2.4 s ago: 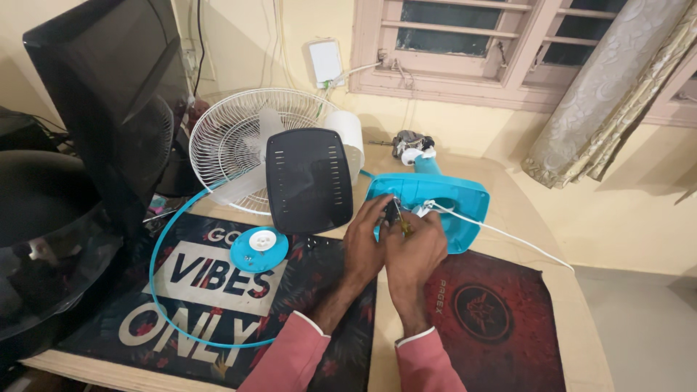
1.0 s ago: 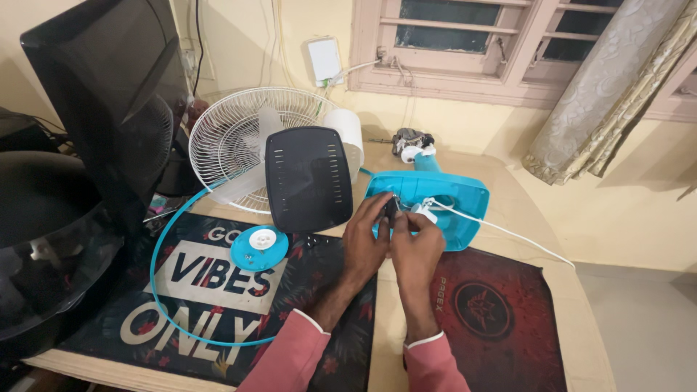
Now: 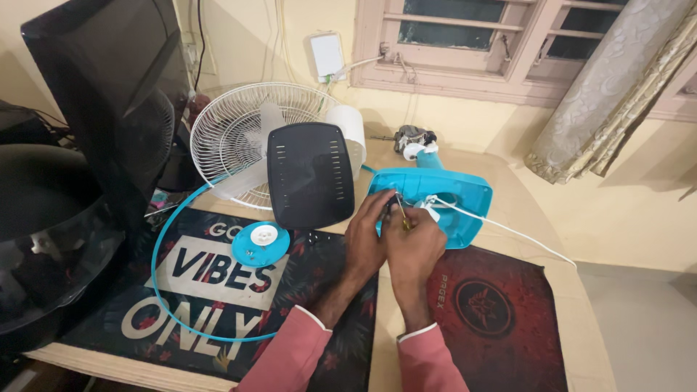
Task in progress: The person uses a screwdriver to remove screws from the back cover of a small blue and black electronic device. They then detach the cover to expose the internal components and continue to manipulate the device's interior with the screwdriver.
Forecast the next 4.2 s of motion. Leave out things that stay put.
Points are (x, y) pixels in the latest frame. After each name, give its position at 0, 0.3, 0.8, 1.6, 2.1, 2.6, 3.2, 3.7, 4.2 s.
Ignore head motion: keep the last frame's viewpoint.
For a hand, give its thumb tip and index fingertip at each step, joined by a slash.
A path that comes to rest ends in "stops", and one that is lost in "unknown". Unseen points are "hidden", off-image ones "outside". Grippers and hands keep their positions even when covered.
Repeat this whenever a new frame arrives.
yellow-handled screwdriver: (405, 219) (401, 211) (405, 218) (417, 226) (403, 262) (399, 255) (399, 247) (397, 243) (393, 240)
left hand: (391, 219)/(392, 191) (385, 219)/(391, 189) (384, 217)/(391, 190) (386, 210)/(393, 190) (387, 218)/(383, 208) (388, 218)/(384, 217) (387, 218)/(384, 212) (386, 220)/(386, 215) (384, 222)/(379, 225)
right hand: (398, 208)/(402, 210) (402, 213)/(398, 217) (399, 211)/(405, 211) (412, 224)/(420, 222) (398, 251)/(402, 250) (398, 249)/(396, 252) (405, 246)/(399, 249) (400, 243)/(395, 249) (395, 241)/(397, 247)

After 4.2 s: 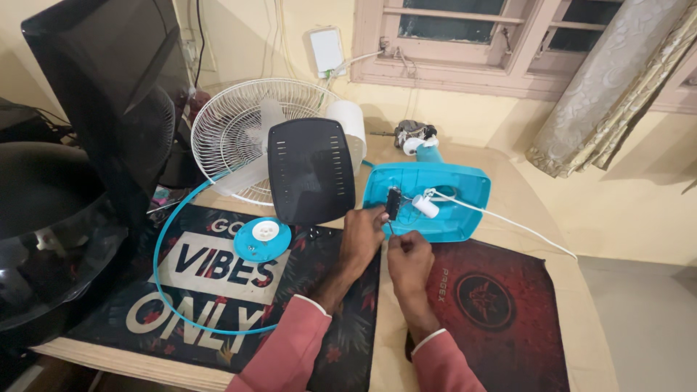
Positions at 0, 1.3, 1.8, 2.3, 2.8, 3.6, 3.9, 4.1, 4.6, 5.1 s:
right hand: (395, 234)/(398, 241) (393, 239)/(386, 242) (395, 239)/(388, 242) (396, 239)/(390, 242) (396, 239)/(390, 243) (394, 239)/(386, 242) (392, 240)/(384, 243) (394, 239)/(386, 241) (391, 239)/(392, 239) (396, 238)/(383, 239)

